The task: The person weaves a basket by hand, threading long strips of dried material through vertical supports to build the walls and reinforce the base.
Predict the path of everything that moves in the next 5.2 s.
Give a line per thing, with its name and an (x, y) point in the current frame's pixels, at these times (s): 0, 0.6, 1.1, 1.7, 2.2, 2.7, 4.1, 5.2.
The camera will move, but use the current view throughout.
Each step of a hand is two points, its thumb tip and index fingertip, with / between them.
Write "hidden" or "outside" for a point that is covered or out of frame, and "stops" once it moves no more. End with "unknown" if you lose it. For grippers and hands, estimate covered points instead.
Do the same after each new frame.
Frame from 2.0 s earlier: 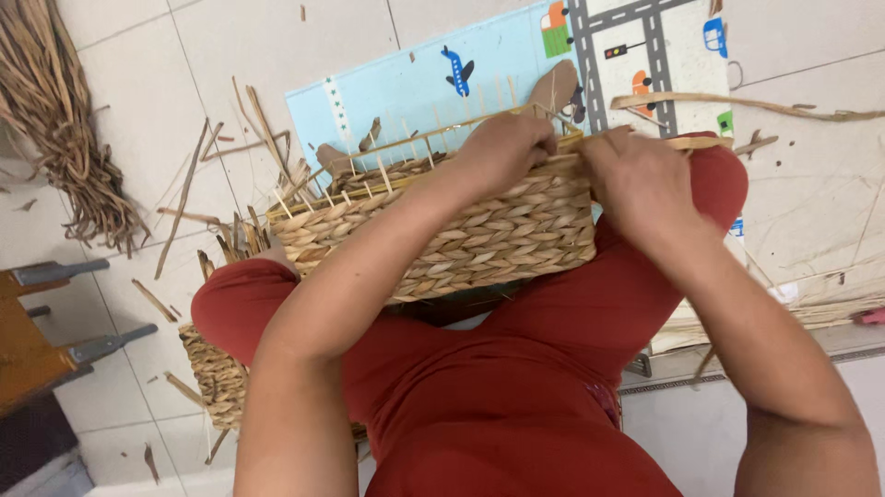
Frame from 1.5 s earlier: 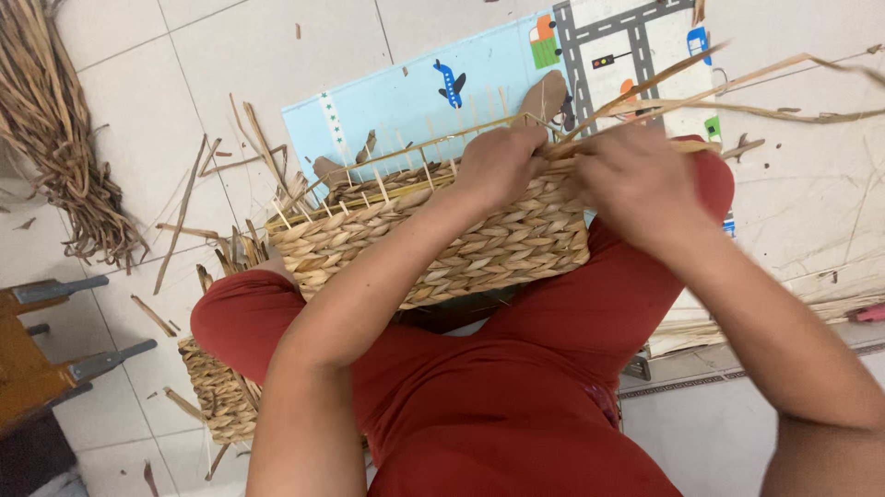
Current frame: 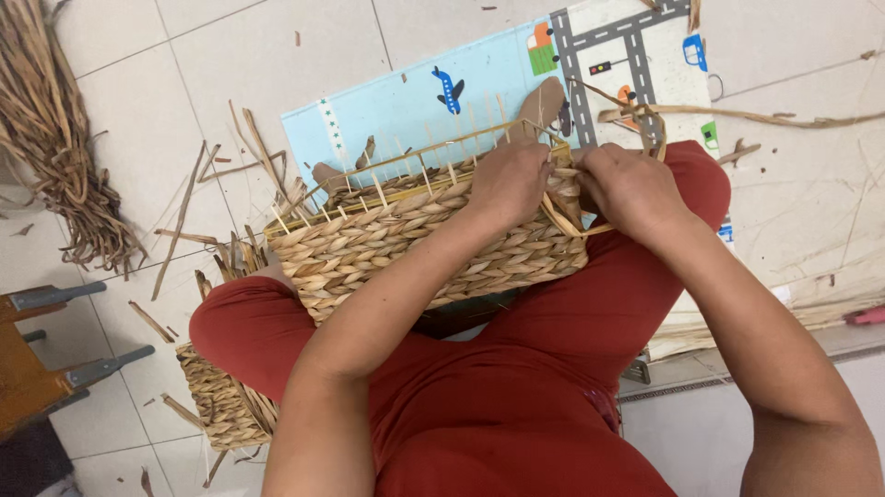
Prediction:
long dried weaving strip: (564, 221) (564, 208) (613, 119) (618, 128) (678, 126) (696, 151) (658, 196) (640, 156)
long dried weaving strip: (653, 124) (641, 162) (605, 159) (614, 232) (607, 251) (625, 231) stops
left hand: (549, 166)/(538, 176) (553, 151)/(553, 157) (558, 162)/(551, 157) (559, 155)/(565, 155) (548, 159)/(551, 146) (556, 148)/(560, 140) (548, 169)/(557, 146) (541, 171)/(560, 158)
right hand: (577, 177)/(581, 164) (585, 230)/(597, 203) (637, 135)/(653, 94) (586, 160)/(580, 152) (573, 172)/(576, 158) (739, 58)/(831, 17) (599, 136)/(602, 132) (682, 111)/(686, 111)

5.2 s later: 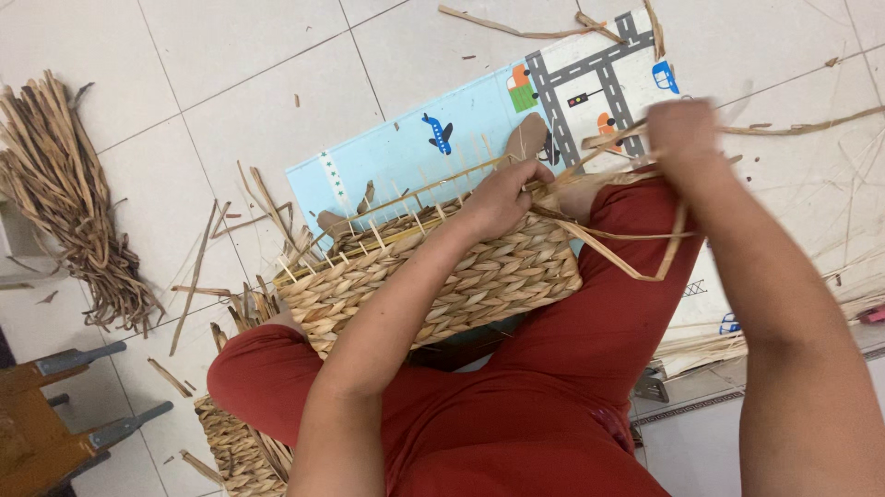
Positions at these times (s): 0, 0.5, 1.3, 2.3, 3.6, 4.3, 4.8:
woven rectangular basket: (431, 265) (430, 260) (436, 259) (476, 260) (470, 234) stops
long dried weaving strip: (622, 177) (641, 165) (646, 156) (517, 283) (481, 285) (492, 269) (527, 279)
long dried weaving strip: (608, 253) (608, 253) (569, 218) (532, 358) (551, 319) (468, 286) (520, 322)
left hand: (530, 196)/(545, 183) (551, 163)/(546, 166) (552, 194)/(552, 180) (405, 302)/(404, 303) (398, 269)/(396, 268) (377, 247)/(377, 247) (381, 261)/(378, 255)
right hand: (659, 134)/(663, 134) (756, 151)/(764, 154) (575, 236)/(570, 213) (567, 177)/(576, 151) (549, 196)/(570, 155) (524, 341)/(535, 320) (445, 253)/(432, 241)

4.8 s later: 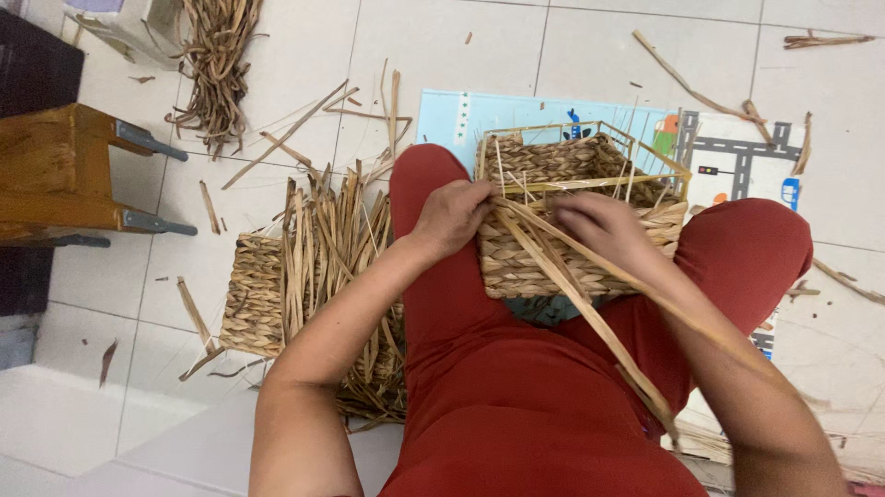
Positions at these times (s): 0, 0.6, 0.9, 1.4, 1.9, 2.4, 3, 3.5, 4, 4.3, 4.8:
long dried weaving strip: (622, 276) (593, 182) (613, 149) (599, 225) (708, 247) (695, 244) (726, 300) (566, 272) (593, 236) (611, 213) (615, 217)
long dried weaving strip: (588, 315) (562, 309) (562, 310) (561, 304) (517, 232) (642, 165) (672, 164) (691, 241) (687, 242) (683, 255) (669, 240)
left hand: (492, 205)/(494, 198) (506, 201)/(497, 195) (506, 205)/(498, 210) (514, 197)/(514, 194) (515, 204)/(516, 201) (522, 195)/(516, 196) (524, 202)/(516, 211) (526, 195)/(526, 190) (535, 210)/(532, 209) (534, 215)/(526, 215) (525, 212)/(518, 209)
right hand: (562, 221)/(551, 207) (547, 205)/(570, 157) (529, 205)/(530, 192) (643, 245)/(649, 231) (547, 255)/(560, 244) (548, 201)/(540, 189) (563, 200)/(565, 189) (564, 219)/(579, 216) (568, 196)/(568, 190) (544, 217)/(545, 199) (554, 186)/(564, 186)

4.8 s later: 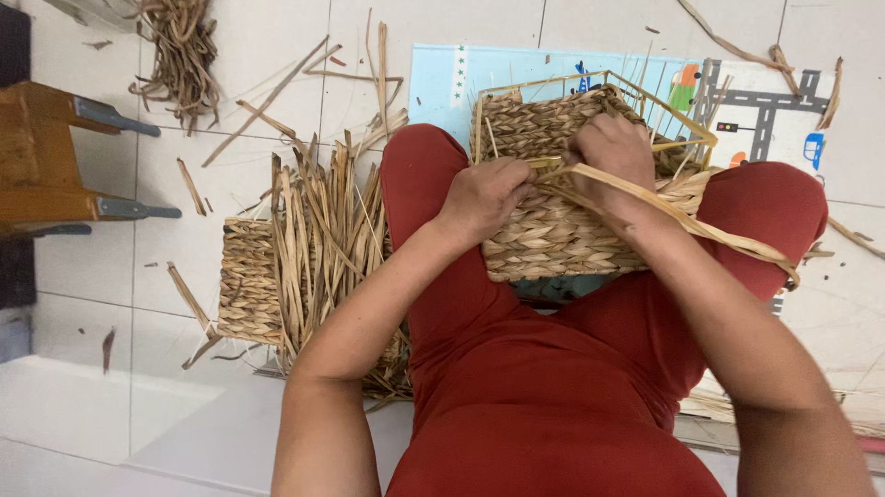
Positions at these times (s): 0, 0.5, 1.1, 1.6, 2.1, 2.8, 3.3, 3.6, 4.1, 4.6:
long dried weaving strip: (629, 189) (624, 209) (644, 276) (575, 302) (564, 298) (531, 178) (602, 126) (572, 128) (609, 127) hidden
long dried weaving strip: (719, 235) (711, 248) (716, 260) (654, 258) (654, 258) (654, 258) (654, 258) (654, 258) (565, 208) (573, 211)
left hand: (530, 184)/(523, 182) (533, 183)/(537, 183) (526, 200)/(520, 188) (523, 205)/(528, 188) (517, 197)/(516, 182) (517, 198)/(511, 182) (516, 202)/(514, 186) (517, 181)/(524, 174) (548, 178)/(560, 163) (550, 167)/(566, 156)
right hand: (562, 154)/(572, 155) (549, 191)/(558, 175) (542, 194)/(545, 184) (567, 163)/(563, 154) (529, 180)/(525, 182) (547, 152)/(538, 141) (674, 53)/(674, 56) (767, 13)/(782, 17) (575, 190)/(581, 172) (604, 228)/(610, 210)

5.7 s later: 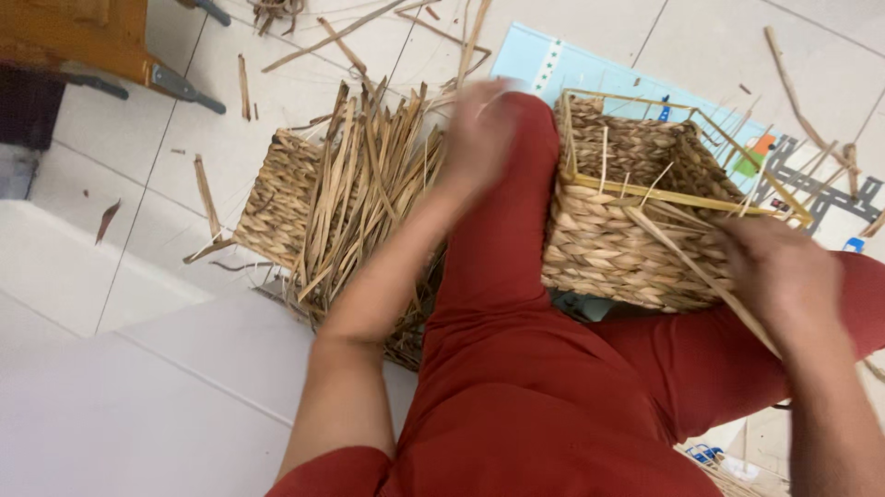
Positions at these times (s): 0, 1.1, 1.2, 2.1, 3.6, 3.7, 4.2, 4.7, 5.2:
woven rectangular basket: (657, 207) (657, 207) (657, 207) (657, 207) (672, 224) stops
long dried weaving strip: (684, 218) (731, 225) (731, 225) (731, 225) (796, 250) (796, 249) (818, 245) (781, 252) (774, 253)
long dried weaving strip: (705, 279) (882, 356) stops
long tapered dried strip: hidden (558, 233) (557, 249) (715, 251) (845, 282) (845, 281) (852, 291) (842, 294) (837, 291)
left hand: (497, 122)/(502, 100) (541, 225)/(537, 221) (543, 244)/(535, 236) (496, 209)/(496, 208) (621, 204)/(626, 191) (620, 203)/(624, 189) (615, 200)/(626, 188) (614, 201)/(620, 190) (618, 206)/(616, 194)
right hand: (719, 233)/(724, 229) (574, 271)/(590, 231) (597, 260)/(595, 251) (787, 276)/(800, 270) (659, 217)/(676, 214) (657, 212)/(676, 214) (664, 221)/(660, 211) (654, 223)/(656, 203) (651, 216)/(657, 208)

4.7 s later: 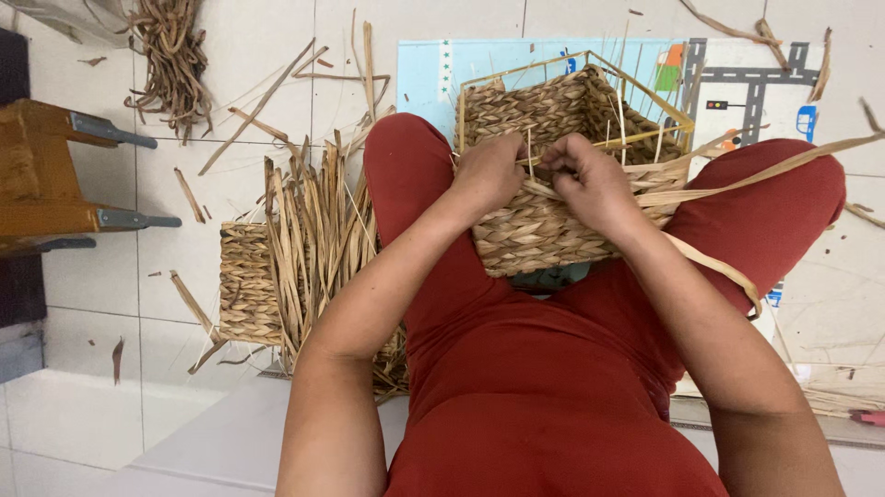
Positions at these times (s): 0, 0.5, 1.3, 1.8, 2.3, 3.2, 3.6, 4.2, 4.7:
long dried weaving strip: (671, 163) (665, 166) (678, 159) (693, 150) (705, 158) (428, 289) (429, 291) (430, 288) (427, 277)
long dried weaving strip: (698, 255) (698, 255) (698, 255) (698, 255) (698, 255) (693, 247) (700, 224) (669, 230) (655, 221)
long tapered dried strip: (747, 179) (741, 178) (733, 146) (720, 144) (724, 154) (556, 356) (543, 349) (498, 355) (483, 350)
left hand: (516, 171)/(518, 158) (523, 173)/(516, 163) (525, 172)/(519, 166) (525, 170)/(518, 162) (525, 171)/(531, 151) (518, 182)/(525, 162) (536, 183)/(527, 165) (518, 122)/(514, 123) (543, 162)/(541, 159)
right hand: (556, 178)/(549, 159) (550, 173)/(550, 164) (575, 178)/(577, 175) (579, 163)/(587, 156) (589, 172)/(593, 168) (556, 191)/(564, 181) (565, 162)/(575, 157) (532, 185)/(533, 174) (514, 207)/(517, 179)

